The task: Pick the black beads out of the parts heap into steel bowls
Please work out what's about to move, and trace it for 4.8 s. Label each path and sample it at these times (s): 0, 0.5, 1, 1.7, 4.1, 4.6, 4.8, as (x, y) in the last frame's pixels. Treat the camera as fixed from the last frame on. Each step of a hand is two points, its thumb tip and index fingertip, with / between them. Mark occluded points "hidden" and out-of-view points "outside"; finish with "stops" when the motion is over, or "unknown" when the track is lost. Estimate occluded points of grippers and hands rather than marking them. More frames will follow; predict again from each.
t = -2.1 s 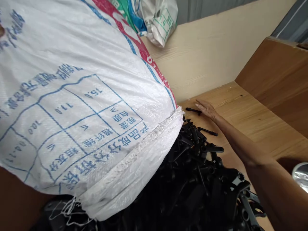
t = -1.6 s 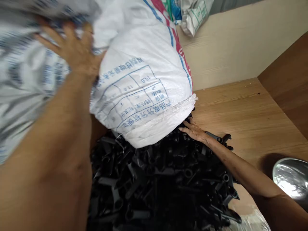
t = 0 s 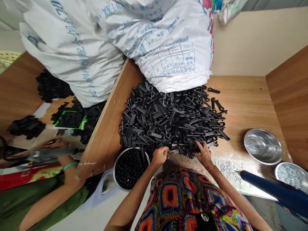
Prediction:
white woven sack with red stripe: (166, 39) (166, 39) (166, 39) (164, 41) (237, 87) (249, 84) (242, 85)
left hand: (166, 151)/(170, 150) (175, 160)/(177, 152) (175, 163)/(176, 162) (122, 74)/(125, 76) (201, 88)/(187, 73) (213, 41)/(205, 31) (188, 60)/(184, 55)
right hand: (195, 152)/(196, 141) (195, 152)/(197, 146) (199, 157)/(199, 156) (195, 56)/(209, 38) unknown

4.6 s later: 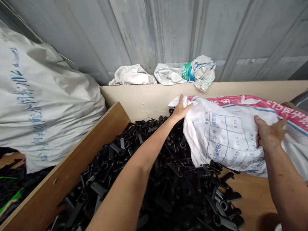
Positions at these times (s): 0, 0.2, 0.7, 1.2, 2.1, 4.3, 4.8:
white woven sack with red stripe: (243, 135) (237, 136) (224, 138) stops
heap of black plastic parts: (159, 180) (159, 180) (138, 177) (150, 171) (133, 183) outside outside
left hand: (191, 105)/(182, 95) (166, 121)/(164, 115) (192, 124)/(194, 120) (138, 129)/(138, 128) outside outside outside

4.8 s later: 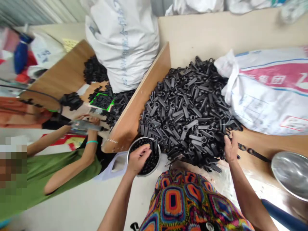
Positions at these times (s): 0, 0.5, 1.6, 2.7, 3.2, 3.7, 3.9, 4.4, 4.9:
heap of black plastic parts: (188, 112) (196, 111) (186, 112) (191, 112) (183, 118) (183, 118) (184, 121) (186, 114) (188, 110)
left hand: (151, 149)/(151, 145) (159, 141)/(154, 132) (170, 139)/(174, 137) (186, 144)/(189, 134) (188, 145)/(187, 137) (152, 134)/(152, 129) (149, 132)/(142, 124) (163, 132)/(153, 119) (172, 105)/(162, 93)
right hand: (227, 137)/(233, 131) (199, 155)/(196, 149) (210, 141)/(207, 139) (212, 162)/(204, 155) unknown

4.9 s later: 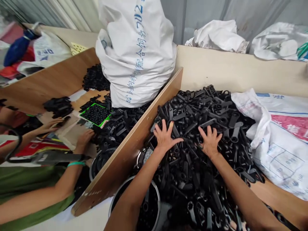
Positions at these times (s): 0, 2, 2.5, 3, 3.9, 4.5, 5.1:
left hand: (182, 140)/(170, 123) (196, 218)/(189, 199) outside outside (148, 196)/(147, 180) (149, 174)/(152, 162) (140, 161)/(140, 153)
right hand: (195, 140)/(198, 129) outside outside outside (158, 181)/(151, 175) (174, 174)/(175, 176) (162, 180)/(156, 166)

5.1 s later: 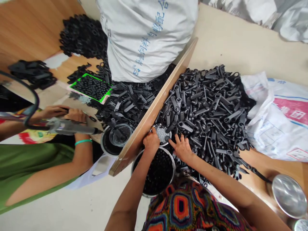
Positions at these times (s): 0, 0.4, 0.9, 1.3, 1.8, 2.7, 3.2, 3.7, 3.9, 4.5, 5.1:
heap of black plastic parts: (207, 121) (207, 121) (207, 121) (207, 121) (207, 121) (207, 121) (207, 121) (203, 118) (204, 117) (213, 127) (228, 132)
left hand: (154, 135)/(152, 128) (158, 135)/(154, 126) (188, 144)/(187, 136) (144, 170)/(142, 163) (148, 163)/(148, 157) (158, 142)/(158, 135) (194, 150)/(195, 142) (196, 174)/(199, 172) (199, 174)/(201, 172) (218, 177)/(220, 167) (187, 167)/(187, 160)
right hand: (175, 150)/(169, 139) (184, 145)/(180, 146) (236, 148)/(236, 138) (190, 162)/(186, 155) (195, 157)/(190, 154) (185, 155)/(182, 154) (232, 152)/(228, 143) (201, 185)/(204, 168) (202, 180)/(202, 166) (227, 176)/(223, 169) (235, 163)/(230, 158)

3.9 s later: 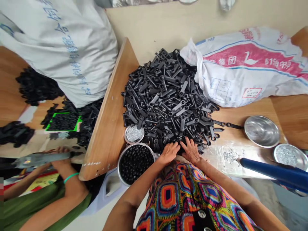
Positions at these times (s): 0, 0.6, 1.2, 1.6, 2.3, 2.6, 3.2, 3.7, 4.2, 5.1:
steel bowl of black beads: (136, 164) (136, 164) (136, 164) (136, 164) (136, 164) (136, 164) (140, 164) (140, 175) (131, 187) (114, 209)
heap of black plastic parts: (168, 101) (169, 106) (162, 104) (168, 102) (169, 102) (174, 103) stops
left hand: (176, 150)/(180, 148) (180, 144)/(180, 136) (161, 149)/(161, 143) (169, 150)/(163, 138) (161, 127)/(155, 109) (136, 143)/(131, 136) (139, 182)/(138, 178) (138, 198)/(137, 194) unknown
right hand: (183, 154)/(180, 142) (192, 140)/(187, 136) (179, 126)/(175, 124) (185, 154)/(176, 149) (184, 124)/(179, 118) (169, 143)/(165, 143) (163, 152)/(162, 151) (165, 149)/(165, 150) (161, 113)/(155, 110) (152, 161)/(151, 160)

